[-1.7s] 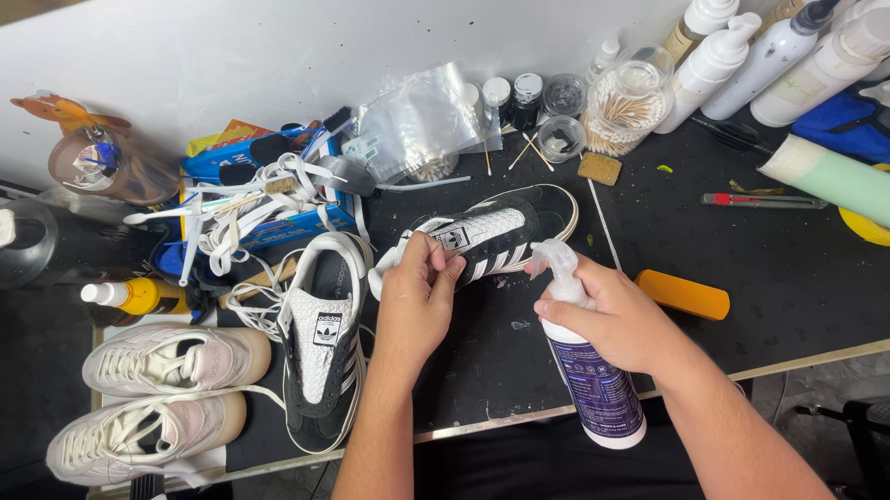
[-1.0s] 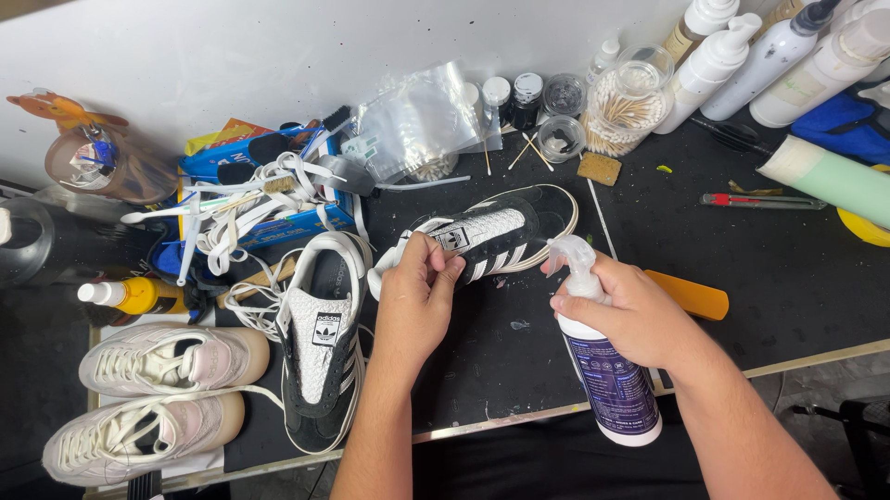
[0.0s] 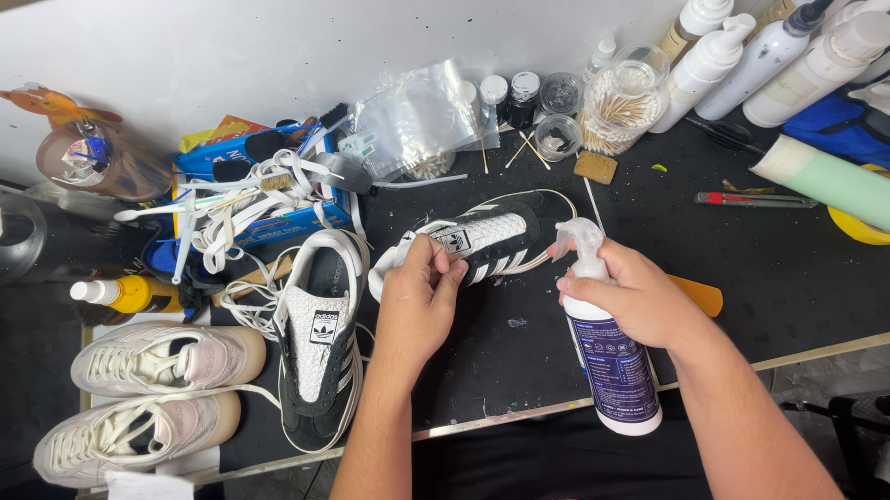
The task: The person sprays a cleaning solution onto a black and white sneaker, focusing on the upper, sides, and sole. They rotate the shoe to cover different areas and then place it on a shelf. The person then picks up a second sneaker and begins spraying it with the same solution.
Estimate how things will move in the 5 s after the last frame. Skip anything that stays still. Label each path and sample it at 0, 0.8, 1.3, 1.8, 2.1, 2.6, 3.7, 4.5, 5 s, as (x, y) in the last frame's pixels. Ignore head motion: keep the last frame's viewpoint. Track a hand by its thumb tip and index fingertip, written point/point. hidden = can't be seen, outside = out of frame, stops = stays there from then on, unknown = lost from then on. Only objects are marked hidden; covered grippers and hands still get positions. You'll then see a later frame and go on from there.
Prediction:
black and white sneaker: (477, 239) (479, 246) (479, 247) (479, 246) (479, 245) (479, 246) (480, 263) (480, 265) (507, 280)
spray bottle with purple label: (608, 337) (619, 353) (634, 351) (629, 346) (625, 352) (627, 349) (635, 350) (635, 352) (719, 307)
left hand: (462, 262)/(440, 269) (487, 289)/(484, 266) (485, 282)/(484, 259) (487, 287)/(486, 262) (487, 286)/(486, 263) (488, 290)/(487, 267) (490, 313)/(494, 295) (504, 320)/(495, 293) (463, 297)/(478, 295)
right hand: (563, 287)/(551, 258) (567, 306)/(555, 279) (579, 303)/(570, 279) (584, 292)/(575, 271) (574, 305)/(563, 282) (584, 298)/(568, 267) (577, 308)/(563, 274) (585, 311)/(571, 277) (702, 283)/(680, 233)

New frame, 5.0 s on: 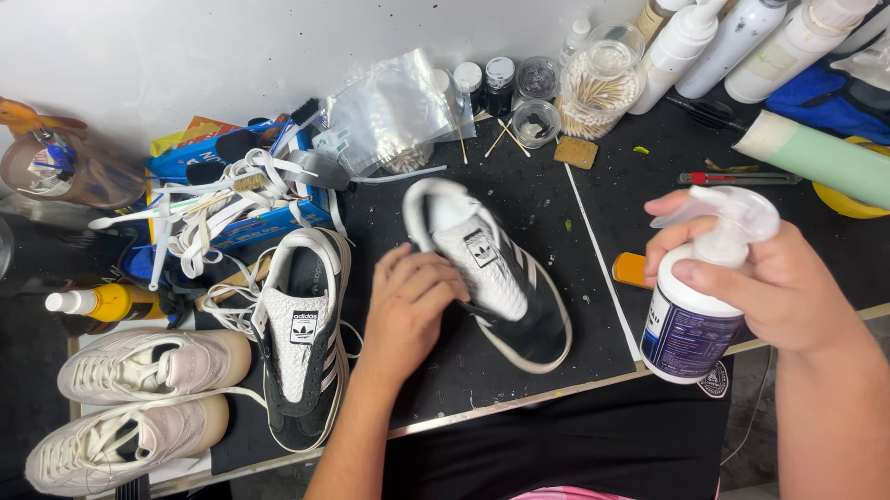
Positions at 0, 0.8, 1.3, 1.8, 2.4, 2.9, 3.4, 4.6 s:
black and white sneaker: (488, 275) (476, 251) (457, 238) (453, 234) (448, 227) stops
spray bottle with purple label: (699, 294) (673, 269) (563, 346) (550, 354) (554, 342) (551, 336) (549, 335) (569, 322)
left hand: (445, 294)/(459, 292) (491, 351)/(416, 290) (468, 334)/(397, 260) (451, 332)/(392, 259) (431, 327)/(391, 255) (431, 330)/(391, 256) (425, 329)/(389, 257) (421, 326)/(388, 257)
right hand: (682, 271)/(659, 220) (652, 272)/(642, 221) (500, 344)/(469, 302) (494, 349)/(465, 311) (492, 344)/(452, 300) (493, 339)/(458, 291) (496, 344)/(450, 291) (505, 328)/(466, 276)

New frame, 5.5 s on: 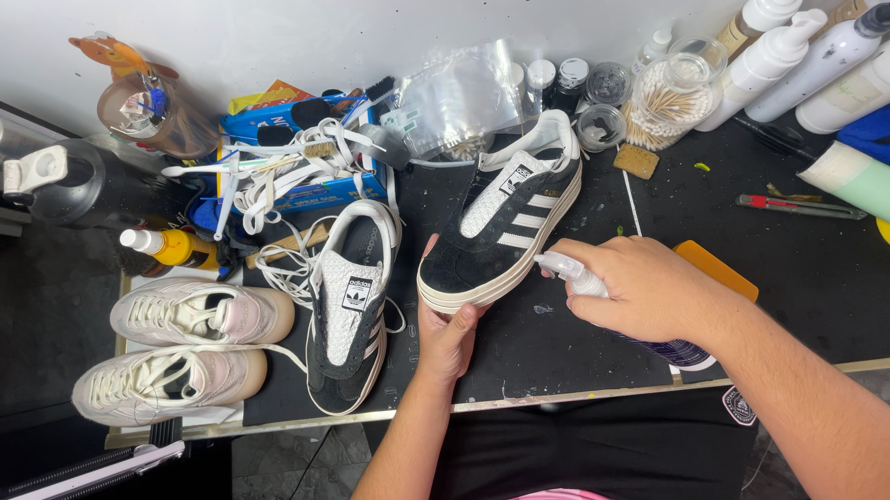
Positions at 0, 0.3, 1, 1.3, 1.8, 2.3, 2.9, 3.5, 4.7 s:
black and white sneaker: (502, 212) (502, 213) (506, 215) (508, 216) (513, 218) (514, 218) (513, 221) (513, 220) (530, 230)
spray bottle with purple label: (637, 314) (637, 314) (609, 321) (605, 326) (617, 317) (620, 318) (629, 302) (641, 291) (657, 290)
left hand: (472, 306)/(439, 240) (472, 306)/(439, 240) (481, 310)/(442, 238) (489, 313)/(445, 238) (497, 315)/(449, 240) (497, 316)/(449, 240) (499, 316)/(449, 241) (499, 317)/(450, 241) (463, 298)/(473, 265)
right hand: (566, 305)/(540, 258) (567, 305)/(546, 257) (548, 308)/(517, 255) (550, 319)/(514, 271) (561, 295)/(529, 252) (558, 296)/(528, 252) (566, 270)/(556, 241) (591, 256)/(578, 231) (627, 264)/(612, 255)

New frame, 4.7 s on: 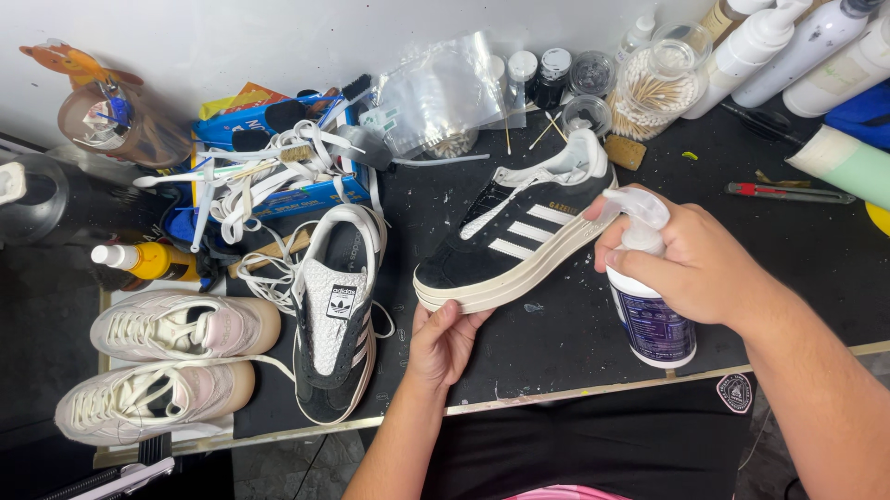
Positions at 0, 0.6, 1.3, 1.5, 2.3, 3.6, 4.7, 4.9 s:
spray bottle with purple label: (647, 285) (634, 332) (643, 335) (650, 336) (655, 330) (671, 317) (661, 292) (667, 288)
left hand: (451, 300)/(460, 265) (471, 307)/(457, 247) (468, 305)/(457, 245) (468, 304)/(461, 250) (464, 305)/(462, 257) (460, 302)/(465, 266) (450, 297)/(458, 264) (451, 296)/(459, 264)
right hand: (616, 259)/(600, 250) (565, 308)/(546, 272) (573, 316)/(550, 271) (574, 313)/(557, 277) (576, 302)/(563, 261) (592, 293)/(578, 244) (596, 263)/(578, 228) (606, 260)/(581, 220)

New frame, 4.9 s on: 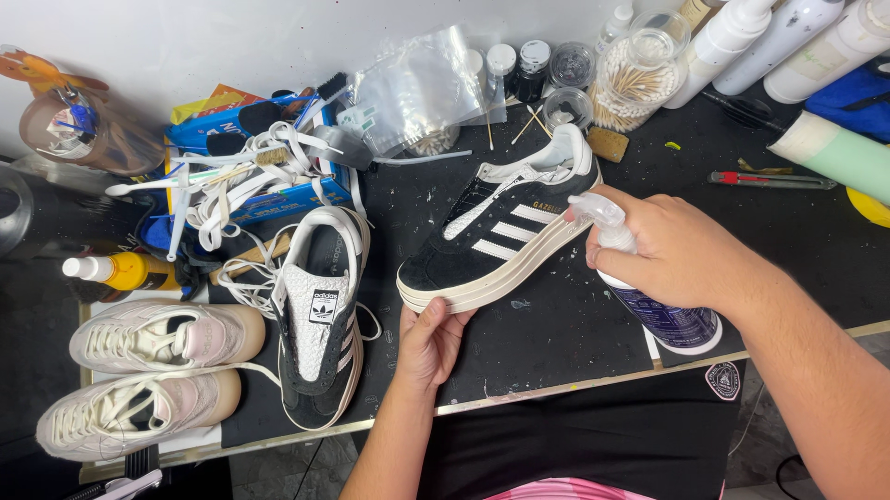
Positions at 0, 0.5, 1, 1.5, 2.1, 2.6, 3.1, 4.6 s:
spray bottle with purple label: (651, 281) (660, 273) (658, 273) (655, 274) (667, 274) (658, 283) (664, 295) (686, 297)
left hand: (437, 297)/(445, 263) (435, 296)/(443, 264) (432, 295)/(442, 262) (429, 293)/(443, 261) (425, 294)/(444, 263) (415, 286)/(447, 262) stops
right hand: (589, 255)/(563, 215) (588, 242)/(580, 204) (585, 246)/(574, 213) (581, 248)/(575, 206) (591, 246)/(579, 207) (600, 252)/(583, 217) (610, 260)/(589, 234) (626, 250)/(616, 233)

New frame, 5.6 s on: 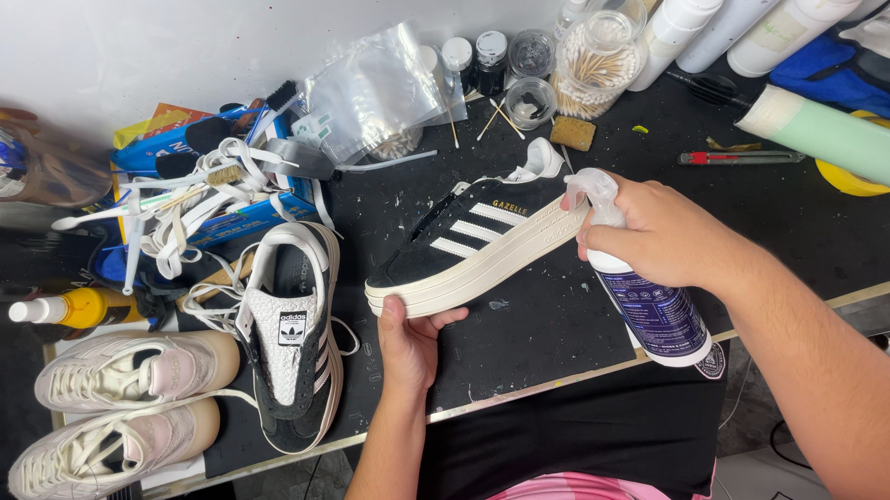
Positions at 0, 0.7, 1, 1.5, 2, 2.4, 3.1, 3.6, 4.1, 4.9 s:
black and white sneaker: (477, 233) (475, 232) (477, 240) (469, 250) (476, 250) (486, 250) (480, 246) (482, 235) stops
spray bottle with purple label: (640, 275) (640, 290) (661, 290) (724, 254) (726, 274) (785, 219) (713, 290) (698, 294) (705, 293) (705, 291)
orange shoe brush: hidden hidden hidden (660, 228) (660, 228) (710, 187) (729, 167) stops
left hand: (386, 296)/(431, 276) (386, 295)/(430, 275) (397, 307)/(410, 277) (417, 329)/(370, 270) (478, 310)/(403, 237) (457, 306)/(419, 213) (490, 226)/(479, 219) (514, 200)/(511, 194) stops
right hand: (584, 238)/(568, 211) (568, 264)/(554, 238) (615, 267)/(590, 234) (751, 234)/(732, 226) (733, 252)/(779, 190) (792, 190)/(838, 143) (654, 286)/(636, 238) (619, 284)/(600, 234) (625, 275)/(608, 233) (623, 272)/(613, 223)

